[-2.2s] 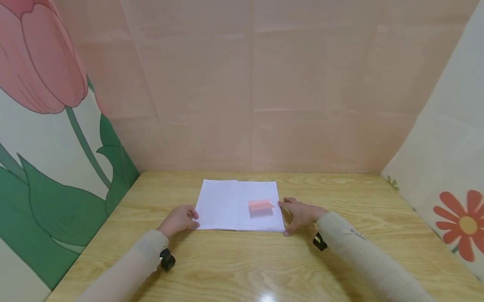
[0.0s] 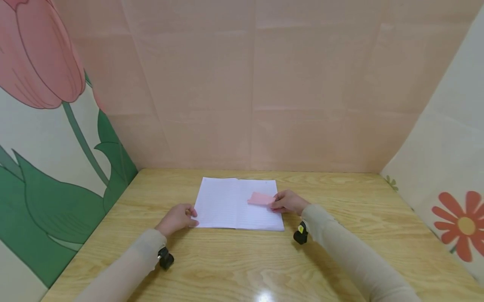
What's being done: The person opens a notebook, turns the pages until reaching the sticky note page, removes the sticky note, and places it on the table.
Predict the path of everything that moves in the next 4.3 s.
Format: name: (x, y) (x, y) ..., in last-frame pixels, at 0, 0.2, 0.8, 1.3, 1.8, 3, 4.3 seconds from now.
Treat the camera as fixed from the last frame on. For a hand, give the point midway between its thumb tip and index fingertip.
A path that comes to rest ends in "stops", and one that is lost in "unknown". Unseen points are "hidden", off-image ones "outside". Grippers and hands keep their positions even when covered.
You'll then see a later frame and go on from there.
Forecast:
pink sticky note: (261, 200) (261, 200) (261, 199) (261, 199) (264, 198) (296, 197) (296, 202)
right hand: (280, 206) (280, 206) (280, 207) (281, 207) (282, 204) (314, 202) (315, 206)

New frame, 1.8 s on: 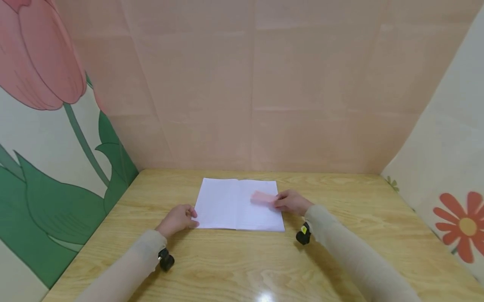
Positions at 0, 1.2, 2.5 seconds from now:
pink sticky note: (264, 199) (296, 198) (296, 203)
right hand: (282, 205) (314, 203) (316, 207)

